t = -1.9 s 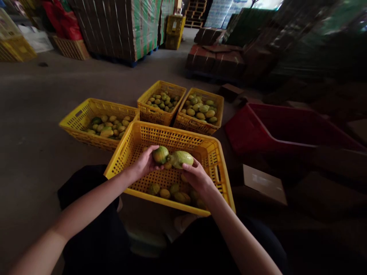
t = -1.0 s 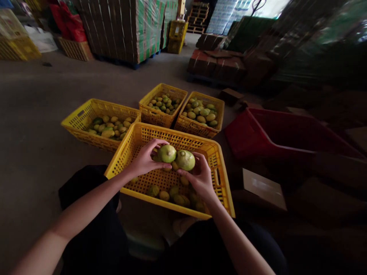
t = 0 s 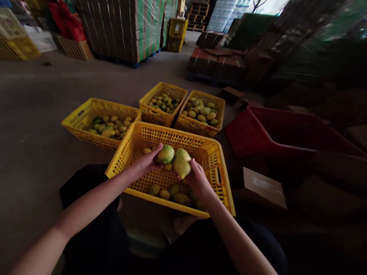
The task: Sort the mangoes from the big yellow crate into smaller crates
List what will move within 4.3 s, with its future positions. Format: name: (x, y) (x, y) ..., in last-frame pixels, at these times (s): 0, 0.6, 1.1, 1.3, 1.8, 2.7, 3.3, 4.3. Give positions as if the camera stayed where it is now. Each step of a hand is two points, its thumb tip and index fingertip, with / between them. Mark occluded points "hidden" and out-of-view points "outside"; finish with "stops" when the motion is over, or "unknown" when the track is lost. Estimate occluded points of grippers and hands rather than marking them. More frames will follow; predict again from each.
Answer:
round green mango: (166, 154) (170, 152) (169, 151) (167, 157) (161, 159) (157, 158) (156, 154) (152, 146)
long pale green mango: (182, 163) (188, 158) (184, 159) (185, 162) (183, 169) (184, 169) (182, 169) (189, 159)
left hand: (163, 143)/(169, 152) (169, 156)/(168, 144) (166, 148)/(169, 148) (169, 152)/(171, 153) (157, 149)/(166, 154) (154, 148)/(161, 150) (153, 147)/(162, 151) (152, 136)/(155, 137)
right hand: (190, 158)/(179, 159) (185, 165)/(193, 153) (190, 156)/(181, 151) (188, 157)/(180, 155) (187, 154)/(178, 163) (187, 158)/(180, 159) (186, 161)/(178, 160) (191, 150)/(185, 148)

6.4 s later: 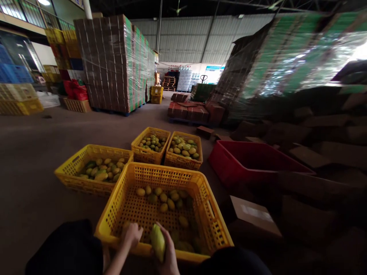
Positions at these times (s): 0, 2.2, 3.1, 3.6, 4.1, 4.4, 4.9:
large bumpy green mango: hidden (168, 189) (224, 187) (218, 184) (201, 183) (178, 186) (171, 192)
small bumpy yellow-green mango: (172, 238) (172, 238) (172, 238) (169, 218) (165, 195) (150, 184) (153, 194)
right hand: (158, 233)/(158, 224) (173, 176)/(171, 179) (227, 180)/(225, 180) (223, 179)/(224, 179) (202, 174)/(198, 177) (175, 187)/(178, 180) (166, 199)/(170, 184)

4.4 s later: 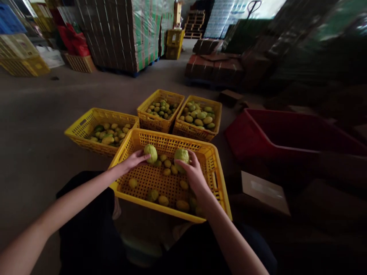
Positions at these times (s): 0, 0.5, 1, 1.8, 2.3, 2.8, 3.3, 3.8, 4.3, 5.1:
large bumpy green mango: (181, 159) (172, 163) (168, 165) (171, 162) (167, 164) (163, 165) (163, 172) (171, 171) (169, 176) (166, 172)
small bumpy yellow-green mango: (150, 154) (152, 164) (152, 162) (150, 160) (152, 163) (151, 159) (149, 165) (152, 166) (139, 168) (140, 162)
left hand: (151, 156)/(151, 153) (153, 174)/(153, 158) (152, 172)/(154, 157) (149, 168)/(151, 154) (147, 168)/(151, 155) (146, 155)/(151, 154) (153, 163)/(156, 160) (147, 159)/(155, 157) (144, 157)/(147, 164) (139, 153)/(148, 153)
right hand: (177, 160)/(183, 152) (165, 170)/(171, 156) (161, 173)/(169, 158) (174, 159)/(172, 155) (167, 166)/(170, 159) (170, 161)/(165, 160) (163, 166)/(161, 164) (171, 164)/(168, 163) (169, 164)/(166, 168) (171, 163)/(164, 164)

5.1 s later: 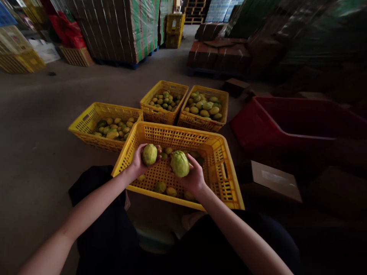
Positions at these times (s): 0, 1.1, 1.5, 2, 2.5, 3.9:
large bumpy green mango: (179, 163) (177, 160) (179, 156) (180, 156) (180, 156) (175, 155)
small bumpy yellow-green mango: (150, 154) (158, 152) (159, 152) (161, 152) (163, 154) (161, 151)
left hand: (148, 146)/(158, 145) (154, 147)/(161, 149) (157, 147)/(163, 149) (163, 151)/(163, 146) (169, 166)/(165, 148) (159, 150)/(161, 149)
right hand: (184, 154)/(177, 155) (177, 156)/(173, 157) (176, 157)/(176, 153) (175, 159)/(178, 152) (173, 164)/(179, 147) (179, 158)/(179, 152)

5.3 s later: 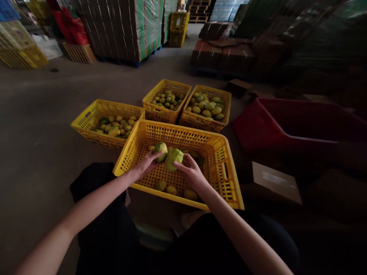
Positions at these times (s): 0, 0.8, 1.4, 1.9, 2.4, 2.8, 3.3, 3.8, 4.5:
large bumpy green mango: (174, 159) (186, 157) (184, 160) (182, 160) (202, 158) (192, 162) (171, 178) hidden hidden
small bumpy yellow-green mango: (160, 152) (152, 149) (151, 151) (154, 151) (159, 151) hidden hidden hidden hidden
left hand: (164, 150)/(166, 148) (151, 140)/(161, 141) (148, 142)/(157, 138) (150, 143)/(159, 138) (166, 133)/(167, 135) (162, 132)/(164, 134) (150, 182)/(151, 179) (153, 181)/(154, 179) (159, 188)/(156, 185)
right hand: (174, 162)/(177, 157) (190, 154)/(183, 149) (190, 152)/(185, 145) (188, 155)/(182, 148) (209, 154)/(204, 147) (196, 156)/(193, 154) (175, 170)/(172, 173) unknown

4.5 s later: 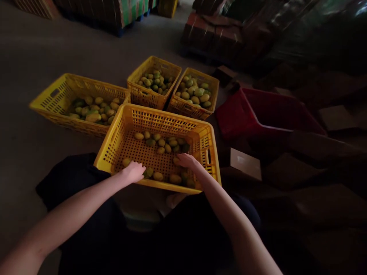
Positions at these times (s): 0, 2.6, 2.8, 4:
oval yellow-green mango: (149, 173) (154, 156) (151, 143) (160, 146)
dull green mango: hidden (202, 145) (186, 151) (182, 150)
left hand: (147, 177)/(144, 174) (165, 157)/(157, 154) (156, 141)/(155, 143) (164, 162)/(162, 137)
right hand: (176, 162)/(176, 160) (204, 136)/(198, 140) (185, 146)/(186, 143) (173, 159)/(182, 141)

